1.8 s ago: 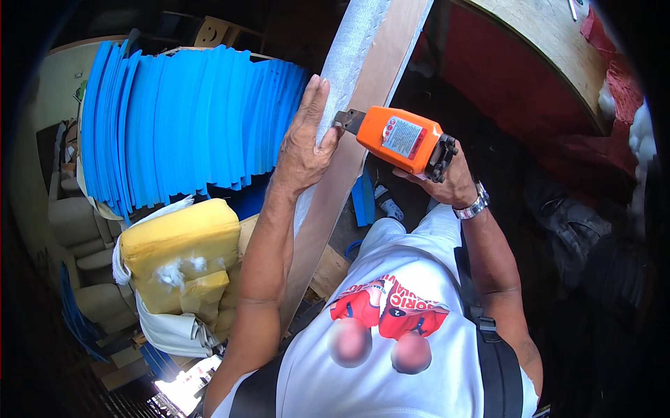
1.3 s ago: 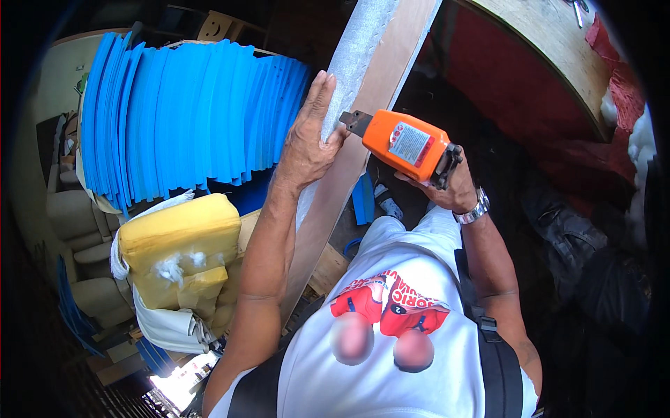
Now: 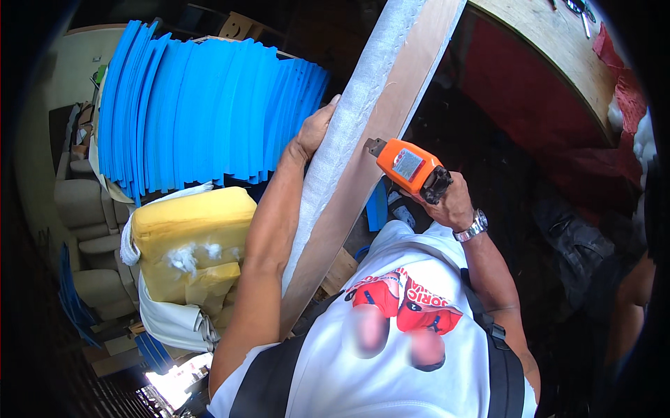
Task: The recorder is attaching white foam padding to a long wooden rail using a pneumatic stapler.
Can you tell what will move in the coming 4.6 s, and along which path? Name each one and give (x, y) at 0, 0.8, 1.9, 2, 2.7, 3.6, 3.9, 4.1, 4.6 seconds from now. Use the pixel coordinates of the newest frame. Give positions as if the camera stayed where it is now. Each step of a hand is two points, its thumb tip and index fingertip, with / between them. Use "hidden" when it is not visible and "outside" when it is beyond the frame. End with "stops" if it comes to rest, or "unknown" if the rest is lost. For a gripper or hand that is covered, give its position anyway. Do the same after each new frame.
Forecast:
orange pneumatic stapler: (410, 169) (412, 159) (394, 174) (390, 173) (389, 193) (397, 184) (387, 184) (390, 192) (390, 195)
long wooden rail with white padding: (354, 141) (358, 155) (353, 176) (350, 183) (336, 177) (347, 188) (342, 194) (343, 193) (337, 198)
left hand: (339, 99)/(355, 100) (347, 135)/(331, 97) (346, 152)/(329, 109) (345, 154)/(329, 109) (318, 133)/(334, 132) (334, 169)/(314, 131) (334, 170)/(314, 131) (332, 173)/(314, 132) (328, 171)/(311, 130)
right hand: (407, 195)/(416, 180) (399, 189)/(406, 172) (387, 203)/(396, 189) (387, 201)/(395, 188) (390, 216)/(394, 203) (382, 217)/(388, 197) (380, 213)/(387, 199) (380, 221)/(388, 204) (381, 222)/(391, 209)

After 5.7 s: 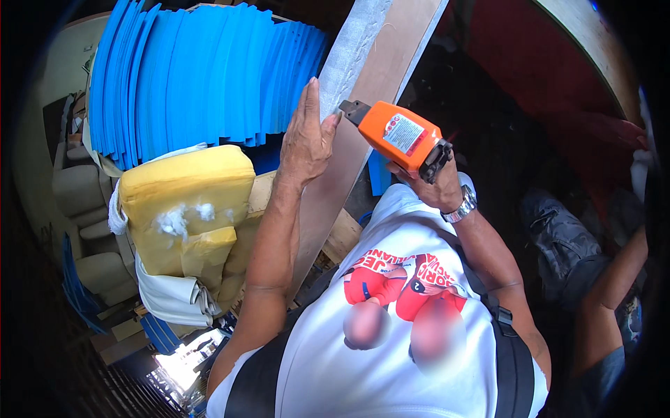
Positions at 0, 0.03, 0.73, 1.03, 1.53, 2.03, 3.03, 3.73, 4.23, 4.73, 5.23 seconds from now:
orange pneumatic stapler: (403, 136) (401, 136) (397, 145) (387, 146) (381, 158) (380, 150) (362, 165) (488, 155) (476, 164) (509, 125) (553, 38)
long wooden rail with white padding: (348, 141) (348, 141) (344, 147) (336, 156) (322, 165) (326, 162) (321, 170) (361, 106) (385, 86) (370, 63) (352, 51)
left hand: (336, 116)/(312, 81) (335, 117)/(311, 82) (331, 121)/(309, 82) (330, 127)/(307, 86) (306, 132)/(293, 107) (314, 139)/(290, 106) (321, 143)/(293, 98) (371, 146)/(341, 90) (372, 155)/(375, 104) (361, 125)/(327, 70) (350, 119)/(313, 67)
right hand: (389, 168)/(396, 153) (386, 170)/(393, 154) (385, 179)/(391, 159) (382, 176)/(392, 162) (372, 189)/(380, 175) (367, 188)/(375, 168) (367, 182)/(365, 160) (471, 171)/(486, 149) (469, 194)/(486, 170) (500, 154)/(520, 122) (551, 52)/(543, 16)

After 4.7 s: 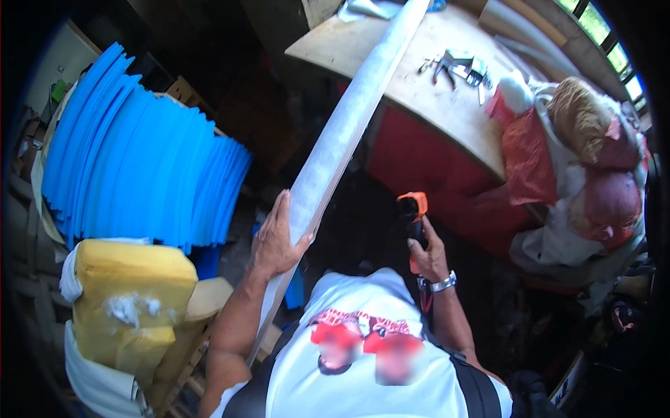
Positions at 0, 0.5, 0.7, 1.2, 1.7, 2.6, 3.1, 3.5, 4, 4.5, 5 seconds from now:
orange pneumatic stapler: (415, 219) (447, 138) (463, 112) stops
long wooden rail with white padding: (316, 186) (303, 176) (297, 178) (311, 165) (285, 191) (307, 168) (287, 224) (289, 257) (301, 277) (359, 182) (373, 169)
left hand: (307, 235)/(284, 190) (300, 231)/(272, 186) (300, 216)/(264, 193) (297, 211)/(262, 195) (292, 225)/(247, 216) (302, 216)/(259, 212) (277, 290)/(234, 279) (271, 337)/(237, 330) (253, 316)/(238, 310) (277, 294)/(274, 301) (322, 318)/(287, 327)
right hand: (413, 241)/(424, 214) (445, 154)/(440, 128) (459, 125)/(457, 106) (335, 214)/(300, 187) (329, 123)/(318, 100) (322, 220)/(283, 198) (369, 98)/(337, 82) (401, 104)/(402, 99) (384, 161)/(372, 175) (407, 141)/(393, 151) (423, 141)/(390, 139)

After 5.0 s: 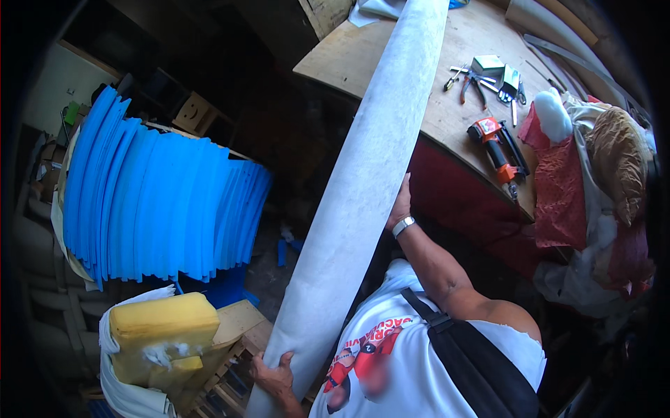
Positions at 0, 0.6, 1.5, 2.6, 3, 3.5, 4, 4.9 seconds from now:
long wooden rail with white padding: (351, 209) (342, 234) (341, 219) (315, 227) (335, 221) (360, 229) (359, 217) (343, 226)
left hand: (293, 354)/(265, 356) (309, 351)/(283, 330) (331, 278)/(320, 239) (287, 199)/(295, 214) (307, 202)/(324, 207) (340, 194)/(355, 211) (337, 192)/(353, 201) (320, 194)/(339, 198)
right hand: (412, 172)/(377, 168) (375, 212)/(354, 223) (384, 176)/(366, 186) (294, 314)/(294, 284) (375, 217)/(371, 208) (398, 185)/(374, 174) (336, 269)/(343, 226) (361, 189)/(377, 151)

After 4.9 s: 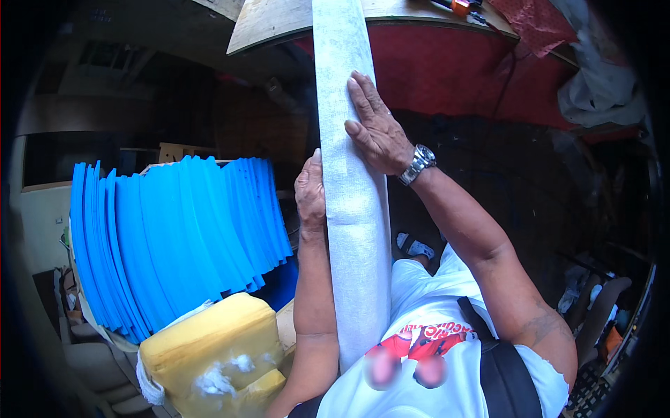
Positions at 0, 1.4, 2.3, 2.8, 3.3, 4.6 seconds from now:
orange pneumatic stapler: (457, 6) (457, 6) outside outside outside (325, 93)
long wooden rail with white padding: (353, 178) (342, 147) (357, 150) (378, 153) (408, 162) (425, 160)
left hand: (313, 155)/(335, 151) (320, 178)/(315, 153) (331, 182)/(342, 189) (357, 147)/(369, 163) (377, 104)/(388, 120) (390, 102)/(391, 109)
right hand: (351, 130)/(352, 85) (316, 220)/(311, 169) (445, 3)/outside outside outside (351, 72)/(315, 53)

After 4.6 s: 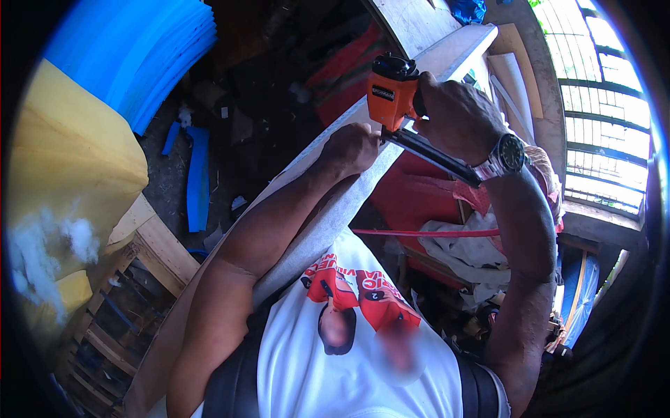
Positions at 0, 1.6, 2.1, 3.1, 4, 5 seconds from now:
orange pneumatic stapler: (408, 110) (439, 112) (433, 127) stops
long wooden rail with white padding: (351, 188) (326, 145) (330, 153) (373, 105) (276, 178) (254, 216)
left hand: (380, 140)/(368, 141) (318, 116)/(306, 119) (282, 136)/(270, 147) (345, 166)/(301, 146) (238, 175)/(219, 172) (223, 173)/(234, 191)
right hand: (424, 121)/(430, 92) (443, 128)/(449, 111) (393, 124)/(410, 104) (432, 62)/(432, 61) (459, 110)/(455, 101) (331, 227)/(309, 212)

